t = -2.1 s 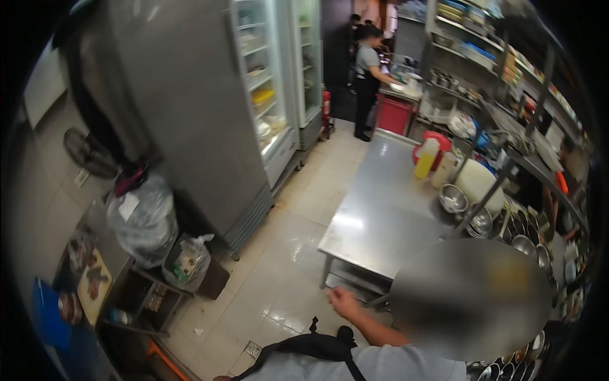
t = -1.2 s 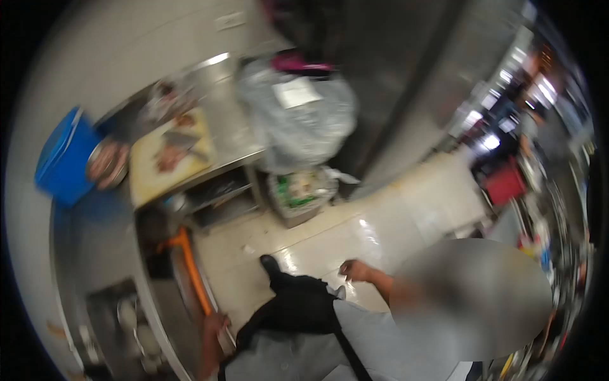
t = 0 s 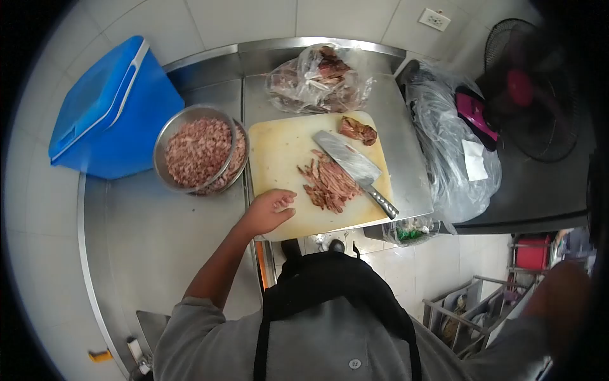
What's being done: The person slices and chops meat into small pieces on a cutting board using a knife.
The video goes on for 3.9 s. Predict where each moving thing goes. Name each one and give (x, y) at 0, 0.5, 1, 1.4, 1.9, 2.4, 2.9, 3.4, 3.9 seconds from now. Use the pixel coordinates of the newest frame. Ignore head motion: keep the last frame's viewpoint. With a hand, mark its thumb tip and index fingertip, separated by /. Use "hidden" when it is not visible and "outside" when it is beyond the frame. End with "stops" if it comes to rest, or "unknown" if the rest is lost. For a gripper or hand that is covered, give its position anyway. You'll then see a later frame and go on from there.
large steel kitchen knife: (354, 166) (349, 165) (394, 181) (381, 180) (381, 178) (370, 187) (370, 190) (368, 186) (358, 194)
left hand: (293, 215)/(294, 198) (319, 207)/(329, 172) (340, 209)/(363, 177) (349, 197)/(337, 168) (348, 195)/(332, 164) (343, 199)/(331, 166) (342, 200)/(328, 167) (346, 195)/(343, 173) (345, 187)/(346, 181)

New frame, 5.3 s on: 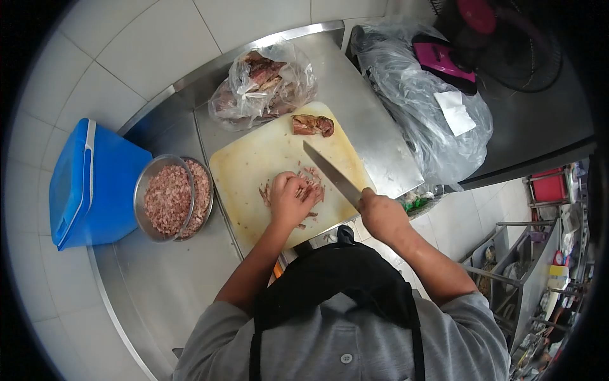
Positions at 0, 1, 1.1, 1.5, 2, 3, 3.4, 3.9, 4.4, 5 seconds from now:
large steel kitchen knife: (339, 181) (312, 181) (313, 182) (314, 182) (315, 181) (317, 181) (317, 180) (316, 179) (319, 188) (307, 180)
left hand: (311, 191)/(306, 187) (266, 193)/(262, 189) (265, 200)/(263, 194) (286, 231)/(281, 217) (309, 232)/(312, 224) (294, 223)/(289, 215) (314, 208)/(307, 201) (318, 208)/(302, 187) (312, 201)/(308, 191) (306, 199)/(304, 194)
right hand: (364, 203)/(370, 201) (344, 204)/(344, 200) (345, 203)/(345, 198) (346, 202)/(347, 198) (343, 200)/(347, 197) (348, 199)/(348, 195) (348, 199)/(348, 195) (348, 198)/(348, 195) (356, 214)/(356, 208) (341, 203)/(341, 199)

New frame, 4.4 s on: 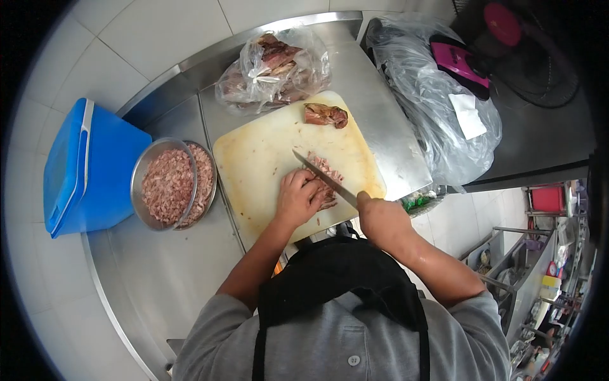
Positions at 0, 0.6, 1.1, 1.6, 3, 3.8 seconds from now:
large steel kitchen knife: (331, 183) (318, 173) (322, 173) (321, 173) (339, 168) (342, 178)
left hand: (321, 195)/(318, 184) (315, 193)/(313, 187) (308, 185)/(301, 172) (321, 195)/(311, 177) (296, 160)/(294, 158) (327, 196)/(318, 191)
right hand: (369, 212)/(369, 206) (352, 199)/(352, 195) (355, 196)/(354, 192) (354, 196)/(353, 192) (368, 195)/(371, 193) (368, 204)/(376, 202)

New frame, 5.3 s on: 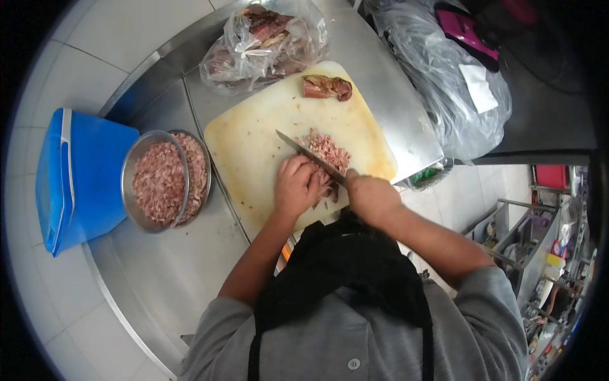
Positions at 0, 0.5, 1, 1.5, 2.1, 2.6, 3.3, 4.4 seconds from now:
large steel kitchen knife: (318, 161) (337, 168) (331, 173) (315, 164) (328, 162) (332, 184) (316, 175) (310, 175)
left hand: (316, 175)/(314, 169) (326, 188)/(306, 165) (320, 188)/(309, 168) (317, 187)/(312, 173) (323, 193)/(306, 164) (315, 187)/(311, 173) (310, 182)/(308, 175) (288, 176)/(284, 169)
right hand: (358, 189)/(357, 183) (381, 200)/(380, 193) (370, 202)/(374, 198) (355, 191)/(353, 186) (362, 187)/(366, 183) (373, 215)/(373, 208) (351, 202)/(351, 196) (350, 197)/(349, 192)

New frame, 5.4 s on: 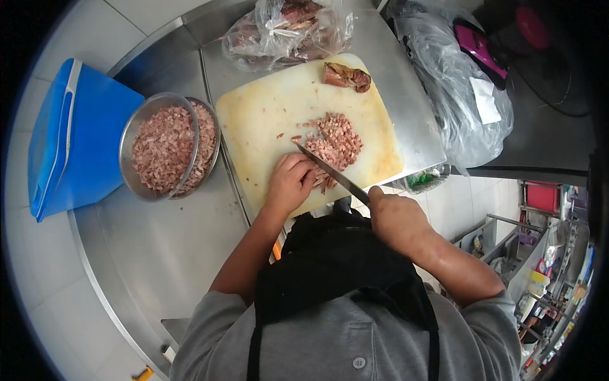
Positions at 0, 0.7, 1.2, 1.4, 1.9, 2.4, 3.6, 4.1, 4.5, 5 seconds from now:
large steel kitchen knife: (338, 177) (324, 171) (341, 164) (339, 164) (331, 175) (318, 167) (309, 171) (310, 182) (304, 185) (324, 155)
pile of cut pink meat pieces: (330, 150) (329, 148) (328, 150) (327, 149) (329, 148) (328, 147) (327, 150) (326, 151) (325, 151) (332, 137)
left hand: (311, 171)/(312, 167) (311, 173)/(310, 168) (325, 188)/(311, 179) (322, 198)/(318, 187) (313, 180)/(307, 175) (311, 178)/(308, 173) (301, 181)/(301, 178) (293, 186)/(294, 181) (293, 193)/(293, 190) (317, 178)/(312, 174)
right hand: (379, 207)/(380, 202) (362, 198)/(362, 194) (373, 195)/(381, 191) (370, 192)/(378, 188) (374, 204)/(375, 200) (365, 197)/(363, 191) (351, 197)/(353, 192) (355, 209)/(353, 203) (346, 211)/(344, 204) (364, 181)/(363, 174)

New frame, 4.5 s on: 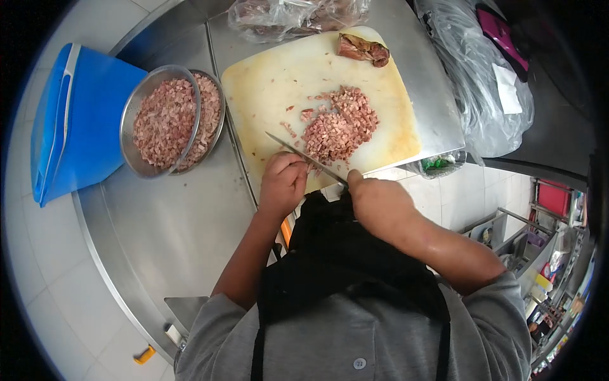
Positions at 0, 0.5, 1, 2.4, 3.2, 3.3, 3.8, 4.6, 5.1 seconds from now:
large steel kitchen knife: (314, 163) (337, 131) (342, 144) (421, 155) (364, 162) (345, 155) (245, 131) (401, 119) (343, 130)
pile of cut pink meat pieces: (338, 128) (346, 112) (345, 119) (345, 119) (332, 113) (314, 111) (318, 110) (360, 94) (335, 105)
left hand: (302, 170)/(303, 167) (329, 156)/(324, 151) (324, 160)/(327, 155) (319, 165)/(278, 134) (347, 124)/(325, 105) (324, 115)/(296, 97) (142, 107)/(135, 104) (375, 110)/(359, 72) (349, 110)/(344, 91)
right hand: (358, 193)/(357, 185) (379, 161)/(378, 154) (391, 179)/(386, 171) (431, 179)/(435, 189) (371, 181)/(382, 180) (355, 176)/(369, 174) (282, 152)/(302, 152) (403, 142)/(407, 153) (347, 150)/(358, 163)

